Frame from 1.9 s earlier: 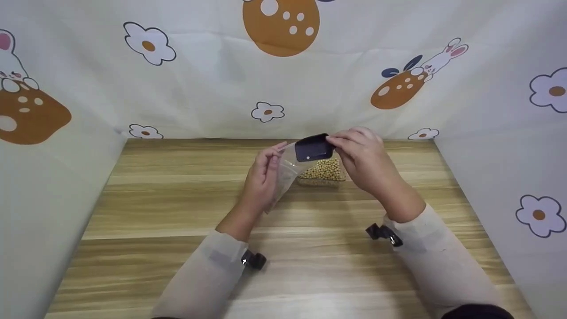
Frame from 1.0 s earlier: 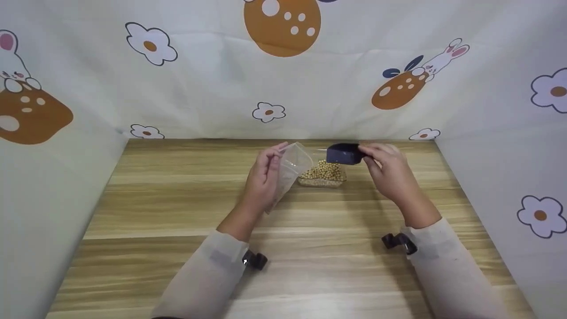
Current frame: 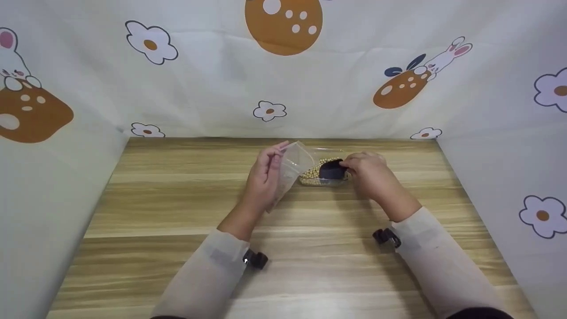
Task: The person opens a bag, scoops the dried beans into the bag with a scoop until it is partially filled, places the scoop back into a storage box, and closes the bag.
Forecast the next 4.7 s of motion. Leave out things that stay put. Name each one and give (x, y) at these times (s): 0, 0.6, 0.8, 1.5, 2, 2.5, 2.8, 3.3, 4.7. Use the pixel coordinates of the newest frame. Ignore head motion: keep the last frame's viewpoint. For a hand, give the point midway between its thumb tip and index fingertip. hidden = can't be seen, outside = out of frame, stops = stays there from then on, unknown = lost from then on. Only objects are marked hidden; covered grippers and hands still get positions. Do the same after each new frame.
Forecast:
black plastic scoop: (335, 169) (329, 169) (327, 170) (324, 169) (332, 160) (337, 154) (339, 147) (328, 147) (317, 147)
right hand: (341, 170) (332, 172) (328, 172) (325, 168) (336, 163) (346, 157) (349, 150) (339, 148) (327, 144)

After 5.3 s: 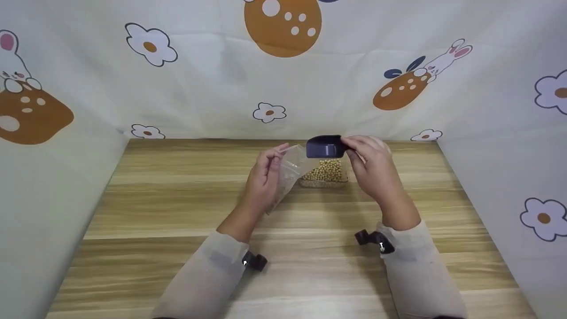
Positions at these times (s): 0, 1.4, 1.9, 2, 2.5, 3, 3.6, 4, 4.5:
clear plastic zip bag: (287, 175) (287, 174) (287, 174) (286, 174) (276, 176) (269, 179) (265, 177) stops
black plastic scoop: (329, 146) (320, 173) (324, 179) stops
left hand: (278, 161) (278, 161) (277, 161) (276, 161) (263, 161) (256, 161) (249, 149) (253, 145) (252, 143)
right hand: (341, 147) (327, 168) (312, 166) (309, 167) (291, 162) (274, 158) (267, 164) (261, 170) (264, 172)

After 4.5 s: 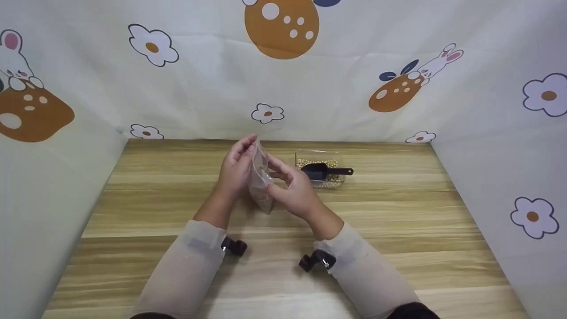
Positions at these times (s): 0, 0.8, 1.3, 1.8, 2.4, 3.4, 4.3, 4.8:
left hand: (251, 143) (227, 156) (225, 162) (230, 164) (229, 165) (236, 167) (244, 165) (246, 166)
right hand: (262, 171) (272, 167) (275, 166) (272, 166) (272, 167) (267, 167) (259, 164) (255, 165)

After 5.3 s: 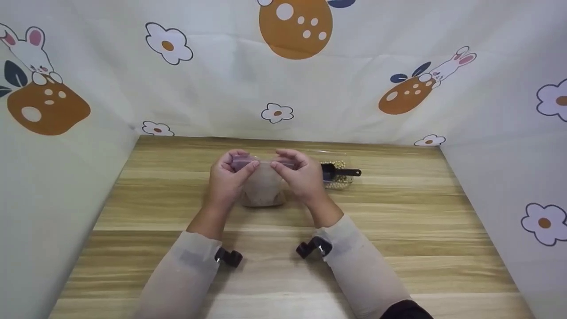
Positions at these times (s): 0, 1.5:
left hand: (250, 160) (233, 153)
right hand: (269, 161) (292, 149)

